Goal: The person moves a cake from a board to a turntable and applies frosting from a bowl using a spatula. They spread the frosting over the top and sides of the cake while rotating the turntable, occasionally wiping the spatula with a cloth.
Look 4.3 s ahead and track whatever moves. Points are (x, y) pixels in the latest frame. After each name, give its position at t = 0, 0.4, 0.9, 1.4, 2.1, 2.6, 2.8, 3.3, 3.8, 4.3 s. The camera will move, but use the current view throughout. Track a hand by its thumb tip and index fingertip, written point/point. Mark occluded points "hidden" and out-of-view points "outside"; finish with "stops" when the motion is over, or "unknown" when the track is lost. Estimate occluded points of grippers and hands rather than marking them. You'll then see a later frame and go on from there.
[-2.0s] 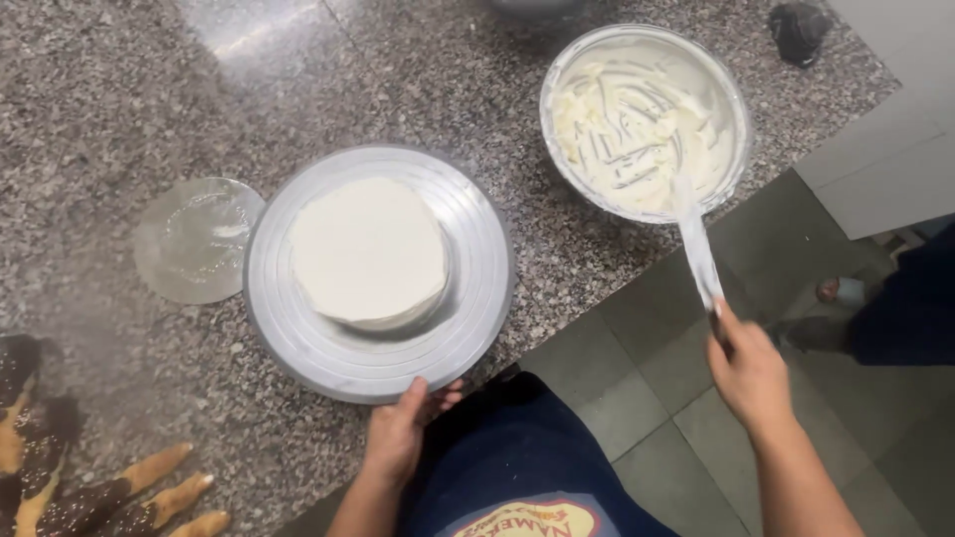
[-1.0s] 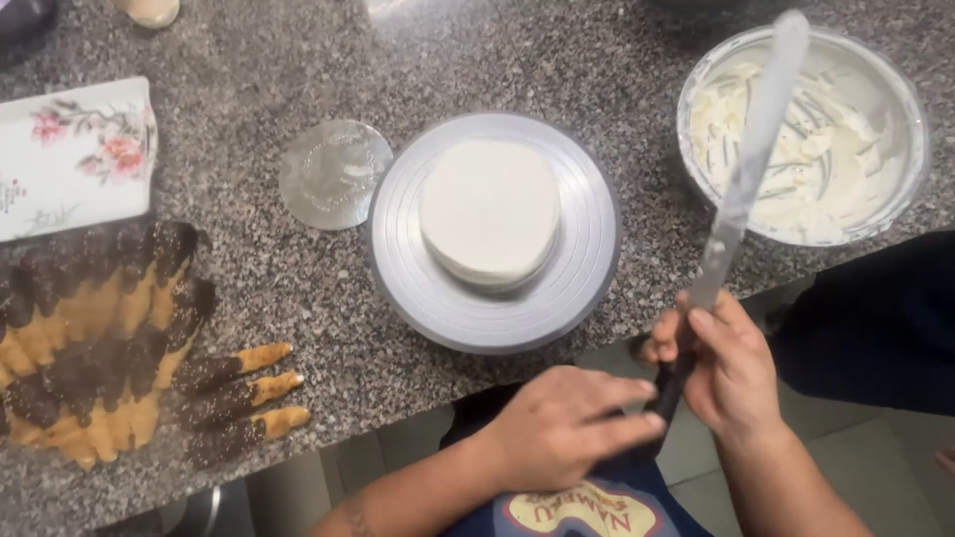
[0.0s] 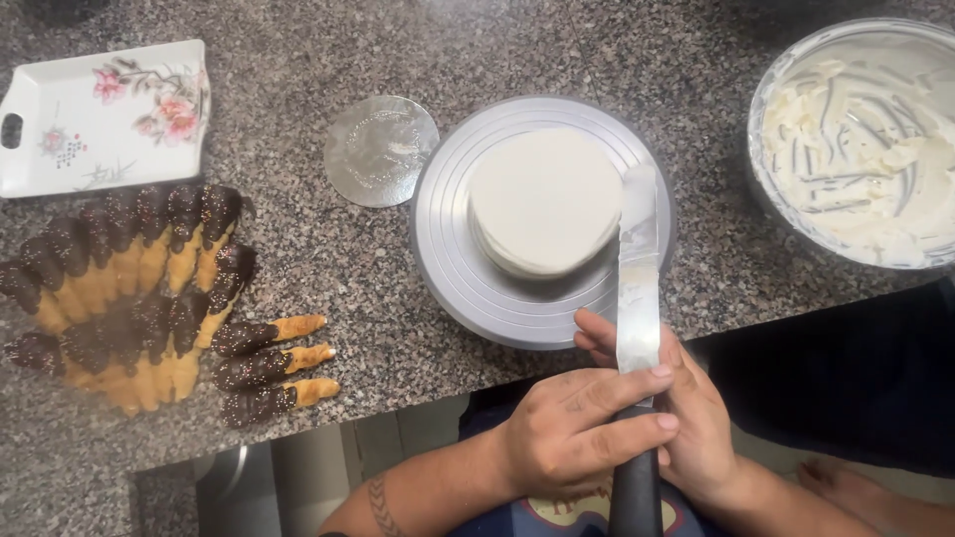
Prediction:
long icing spatula with black handle: (637, 343) (630, 346) (629, 350) (710, 306) (873, 404) (853, 322) (845, 374) (877, 435) (900, 300) outside
round silver cake turntable: (542, 224) (545, 222) (556, 220) (549, 228) (518, 218) (521, 223) (511, 223) (506, 224) (516, 224) (520, 226)
round white frosted cake: (545, 201) (545, 202) (555, 197) (545, 205) (511, 200) (520, 204) (509, 207) (505, 209) (518, 203) (521, 206)
left hand: (658, 458)/(668, 421) (656, 457)/(658, 421) (663, 461)/(657, 424) (646, 427)/(697, 411) (482, 332)/(496, 318) (504, 344)/(509, 318) (494, 343)/(498, 316) (441, 319)/(451, 292) (431, 293)/(442, 270) (435, 296)/(448, 264)
right hand: (676, 344)/(612, 310) (666, 347)/(604, 314) (667, 350)/(605, 318) (718, 336)/(686, 319) (830, 443)/(878, 400) (825, 368)/(866, 330) (825, 418)/(861, 378) (892, 464)/(890, 428) (913, 358)/(918, 317) outside

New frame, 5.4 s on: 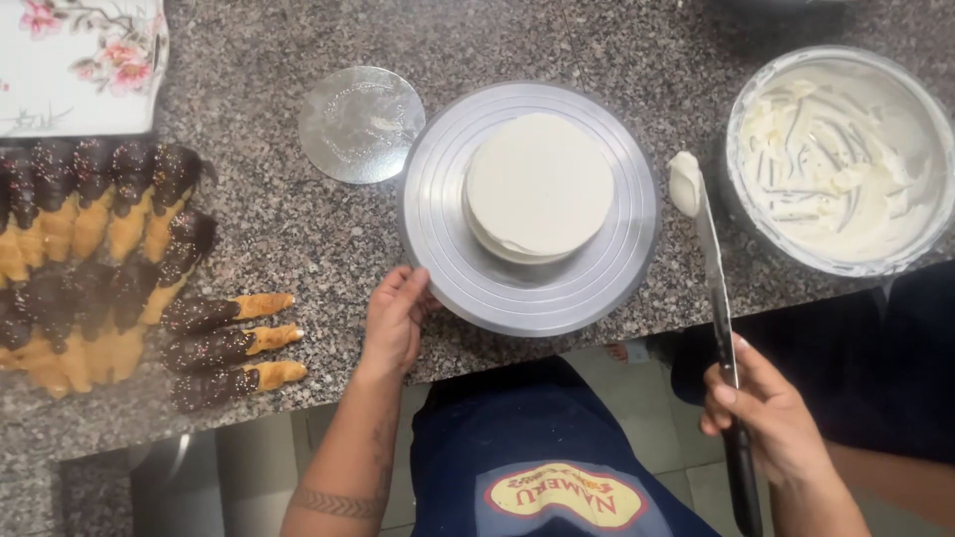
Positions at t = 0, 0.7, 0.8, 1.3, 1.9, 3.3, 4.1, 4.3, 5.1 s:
long icing spatula with black handle: (724, 340) (656, 358) (651, 359) (643, 362) (646, 371) (793, 357) (722, 357) (673, 329) (632, 340)
round silver cake turntable: (530, 209) (515, 215) (512, 217) (517, 217) (515, 221) (519, 215) (532, 222) stops
round white frosted cake: (539, 186) (517, 194) (514, 196) (514, 199) (514, 201) (518, 197) (534, 200) (540, 195) (543, 198)
left hand: (421, 272)/(426, 279) (465, 327)/(480, 328) (492, 358)/(506, 356) (499, 363)/(515, 366) (438, 310)/(450, 302) (477, 318)/(489, 313) (571, 406)/(586, 395) (625, 385)/(649, 363) (623, 392)/(649, 356)
right hand: (720, 390)/(716, 336) (665, 388)/(653, 347) (658, 390)/(647, 348) (647, 393)/(637, 351) (646, 396)/(637, 353) (762, 402)/(791, 366) (716, 388)/(741, 338) (678, 390)/(686, 331) (637, 382)/(634, 329)

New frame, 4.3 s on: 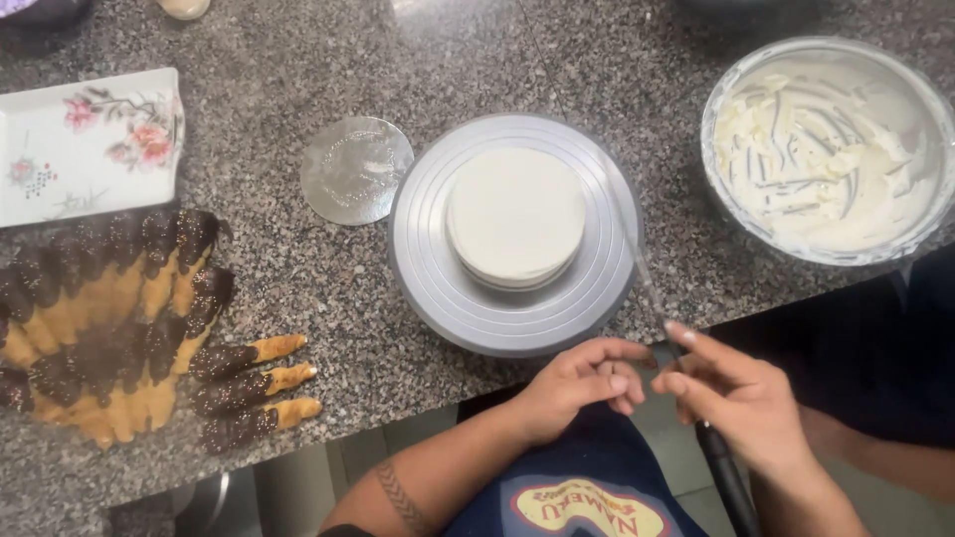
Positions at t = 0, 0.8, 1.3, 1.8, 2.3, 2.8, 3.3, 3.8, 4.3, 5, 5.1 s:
long icing spatula with black handle: (664, 328) (622, 344) (614, 348) (587, 365) (781, 275) (737, 371) (737, 330) (695, 290) (626, 350) (608, 356) (607, 357)
left hand: (620, 389)/(644, 365) (617, 396)/(640, 358) (610, 398)/(635, 353) (590, 396)/(603, 376) (533, 352)/(549, 353) (480, 339)/(497, 343) (440, 290)/(438, 267) (658, 453)/(707, 449) (634, 446)/(665, 438) (632, 458)/(640, 438) (638, 471)/(639, 439)
right hand: (677, 388)/(678, 329) (632, 385)/(624, 332) (624, 387)/(614, 333) (612, 400)/(589, 347) (745, 318)/(771, 278) (722, 405)/(745, 370) (714, 374)/(740, 333) (705, 306)/(685, 266) (666, 348)/(602, 318) (643, 354)/(589, 320) (642, 354)/(586, 323)

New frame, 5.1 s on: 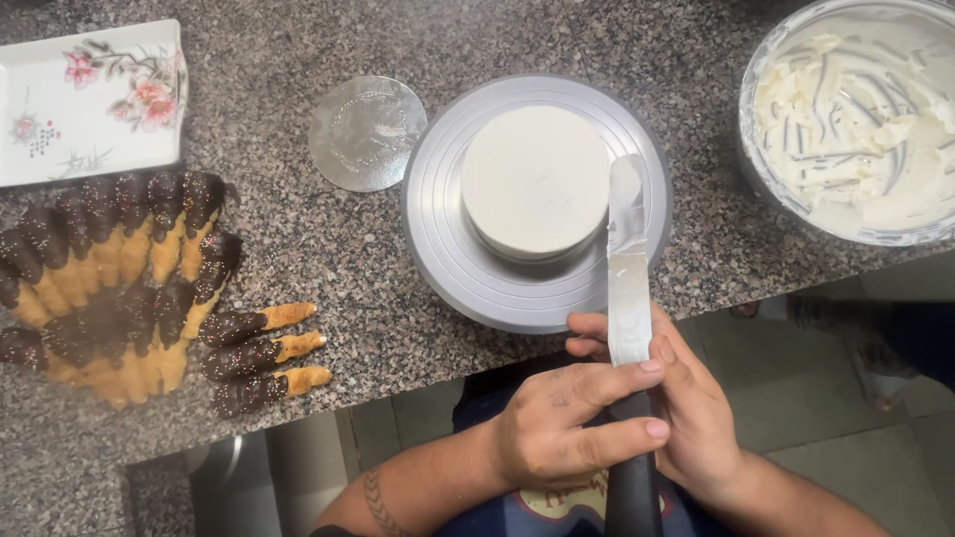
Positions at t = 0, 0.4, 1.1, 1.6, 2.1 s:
long icing spatula with black handle: (630, 336) (626, 341) (835, 373) hidden hidden
round white frosted cake: (534, 182) (537, 179) (536, 185) (520, 188) (515, 187)
left hand: (658, 454)/(663, 422) (652, 450)/(658, 418) (518, 327)/(536, 337) (516, 329)/(526, 327) (453, 308)/(467, 300)
right hand: (666, 335)/(606, 300) (664, 335)/(602, 301) (828, 394)/(809, 395) unknown

